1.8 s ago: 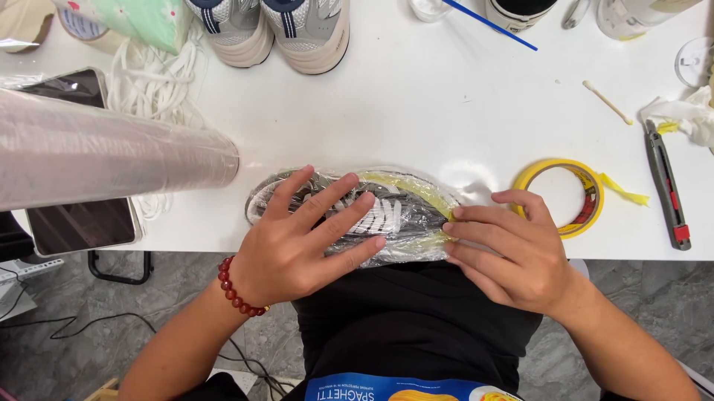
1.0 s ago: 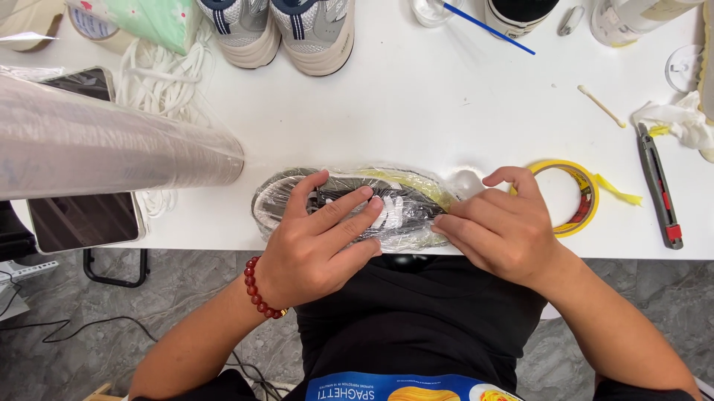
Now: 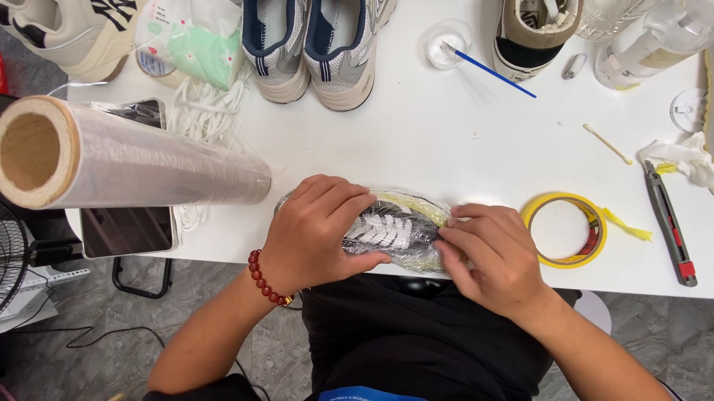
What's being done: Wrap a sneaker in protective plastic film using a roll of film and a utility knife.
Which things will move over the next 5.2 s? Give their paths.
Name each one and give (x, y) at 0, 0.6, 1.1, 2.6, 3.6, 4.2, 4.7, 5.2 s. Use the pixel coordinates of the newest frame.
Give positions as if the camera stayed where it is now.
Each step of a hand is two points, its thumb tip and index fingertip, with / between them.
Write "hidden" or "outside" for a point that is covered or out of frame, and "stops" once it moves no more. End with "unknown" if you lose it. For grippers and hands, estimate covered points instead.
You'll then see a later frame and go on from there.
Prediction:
black sneaker wrapped in clear film: (371, 228) (357, 235) (355, 237) (359, 246) (347, 247) (359, 243) (368, 231) (372, 228)
left hand: (388, 260)/(370, 200) (371, 287)/(362, 252) (373, 292)/(360, 244) (319, 226)/(318, 219) (363, 295)/(343, 230) (375, 280)/(363, 237) (400, 279)/(396, 204) (399, 259)/(396, 210)
right hand: (439, 242)/(443, 231) (374, 284)/(387, 255) (377, 281)/(384, 264) (374, 275)/(382, 269) (373, 268)/(369, 254) (372, 270)/(377, 247) (396, 250)/(397, 216) (444, 271)/(452, 262)

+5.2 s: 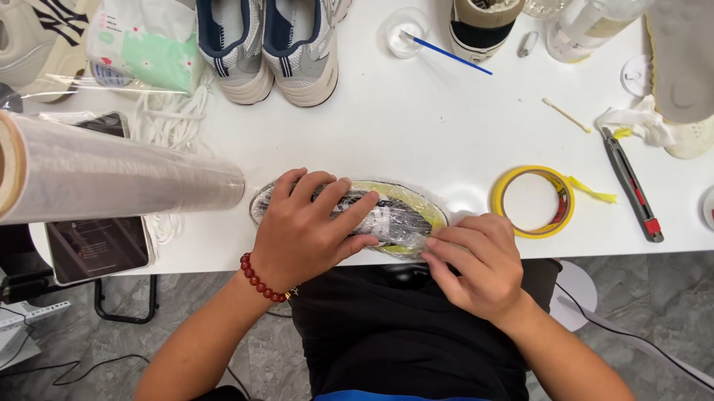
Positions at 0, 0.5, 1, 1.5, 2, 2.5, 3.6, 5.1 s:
left hand: (381, 243)/(374, 196) (381, 252)/(394, 249) (381, 263)/(379, 255) (379, 260)/(372, 257) (382, 260)/(371, 261) (375, 239)/(386, 234) (366, 276)/(333, 177) (286, 245)/(282, 248)
right hand: (426, 252)/(432, 241) (415, 267)/(417, 261) (399, 267)/(403, 255) (405, 262)/(405, 260) (410, 256)/(412, 252) (411, 253)/(424, 241) (383, 243)/(380, 209) (340, 251)/(313, 243)

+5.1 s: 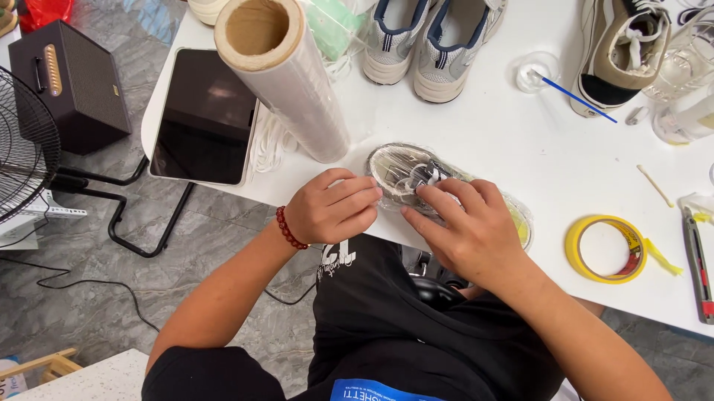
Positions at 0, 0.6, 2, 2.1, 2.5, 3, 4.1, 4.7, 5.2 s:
black sneaker wrapped in clear film: (448, 200) (447, 197) (450, 198) (452, 197) (452, 195) (444, 196) (443, 207) (475, 225) (492, 203)
left hand: (374, 207)/(371, 207) (381, 206)/(381, 197) (387, 188)/(396, 152) (392, 188)/(400, 158) (385, 131)/(397, 143) (439, 211)/(435, 157) (455, 211)/(459, 175) (491, 234)/(476, 208) (509, 199)/(498, 186)
right hand: (425, 224)/(408, 207) (413, 228)/(406, 222) (416, 209)/(422, 188) (416, 205)/(421, 190) (411, 204)/(416, 195) (439, 239)/(452, 224) (487, 193)/(497, 165) (510, 255)/(512, 187) (491, 243)/(531, 195)

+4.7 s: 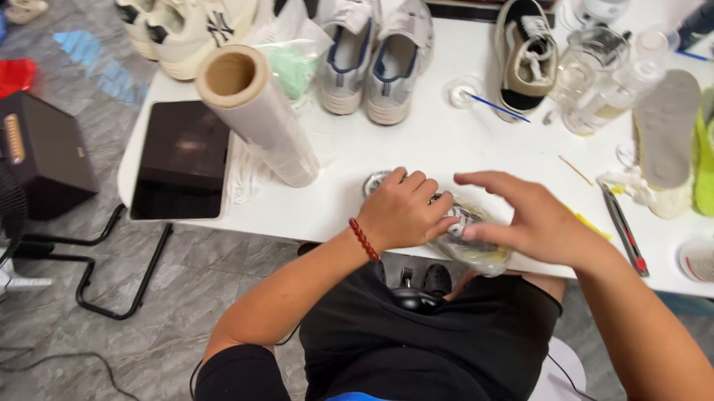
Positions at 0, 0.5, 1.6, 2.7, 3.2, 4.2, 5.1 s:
black sneaker wrapped in clear film: (438, 218) (450, 199) (430, 208) (417, 197) stops
roll of clear plastic film: (260, 117) (260, 117) (260, 117) (260, 117) (260, 117) (256, 120) (243, 173)
left hand: (453, 224)/(438, 205) (463, 194)/(453, 185) (442, 197)/(425, 192) (312, 191)/(305, 177) (346, 216)/(329, 183) (308, 151)/(249, 122) (293, 201)/(239, 163)
right hand: (468, 236)/(461, 181) (455, 234)/(477, 187) (479, 268)/(509, 201) (455, 240)/(472, 198) (410, 216)/(409, 193) (399, 234)/(379, 174) (405, 194)/(412, 147)

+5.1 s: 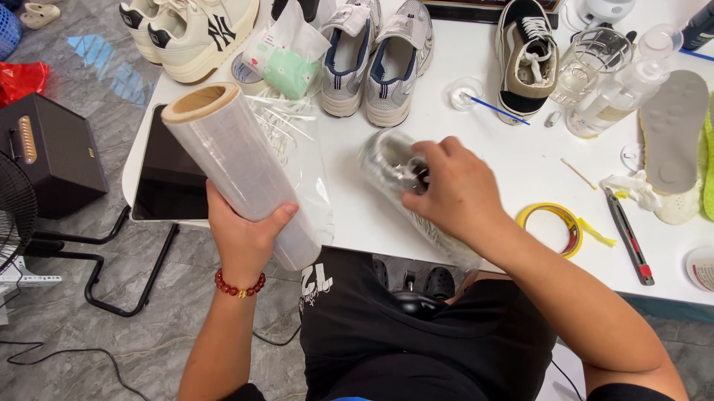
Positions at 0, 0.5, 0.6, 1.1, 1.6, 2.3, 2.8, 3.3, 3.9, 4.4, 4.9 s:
black sneaker wrapped in clear film: (424, 195) (474, 177) (482, 175) (489, 177) stops
roll of clear plastic film: (243, 176) (331, 206) (335, 203) (338, 182) (343, 194) (417, 200) (395, 217) (371, 232) (326, 196) (320, 205) (325, 198)
left hand: (294, 204)/(240, 164) (354, 219)/(324, 185) (358, 215)/(328, 185) (370, 203)/(323, 164) (352, 203)/(341, 166) (365, 182)/(430, 172) (335, 199)/(410, 189) (330, 206)/(385, 205) (296, 165)/(335, 161) (289, 182)/(329, 164) (297, 174)/(333, 160)
right hand: (409, 196)/(417, 148) (456, 158)/(490, 119) (465, 157)/(500, 121) (385, 185)/(376, 197) (417, 170)/(410, 180) (599, 104)/(581, 125) (673, 27)/(646, 60) outside (642, 123)/(633, 133) (637, 156)/(625, 164) (600, 167)/(594, 179)

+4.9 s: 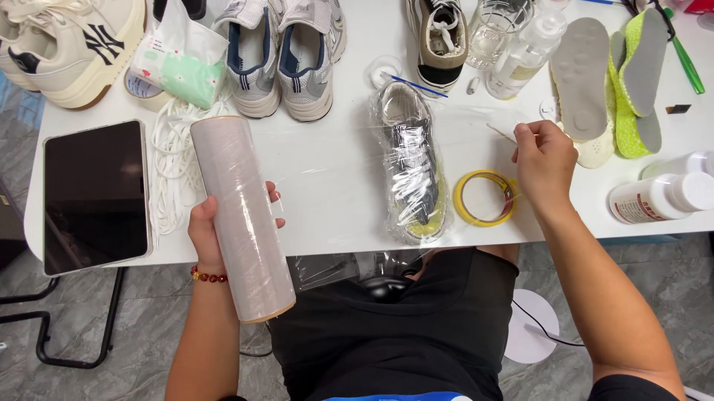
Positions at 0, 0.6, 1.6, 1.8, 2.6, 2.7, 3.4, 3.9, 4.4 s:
black sneaker wrapped in clear film: (411, 162) (411, 162) (411, 162) (411, 162) (398, 162) (397, 163) (398, 190) (432, 211) (418, 176)
roll of clear plastic film: (243, 218) (251, 217) (262, 219) (263, 221) (266, 220) (269, 222) (285, 235) (265, 270) (313, 229)
yellow tape roll: (484, 198) (509, 160) (509, 157) (507, 157) (499, 163) stops
left hand: (207, 199)/(253, 171) (221, 197)/(262, 176) (246, 199)/(267, 184) (245, 199)/(265, 182) (248, 205)/(263, 183) (251, 205)/(267, 182) (248, 225)/(299, 182) (198, 253)/(267, 192) (245, 204)/(308, 158)
right hand: (520, 128)/(518, 140) (532, 122)/(526, 138) (474, 156)/(473, 156) (467, 160)/(460, 145) (384, 202)/(440, 137) (386, 198)/(439, 134) (424, 236)/(403, 179) (466, 242)/(431, 193) (468, 216)/(408, 184)

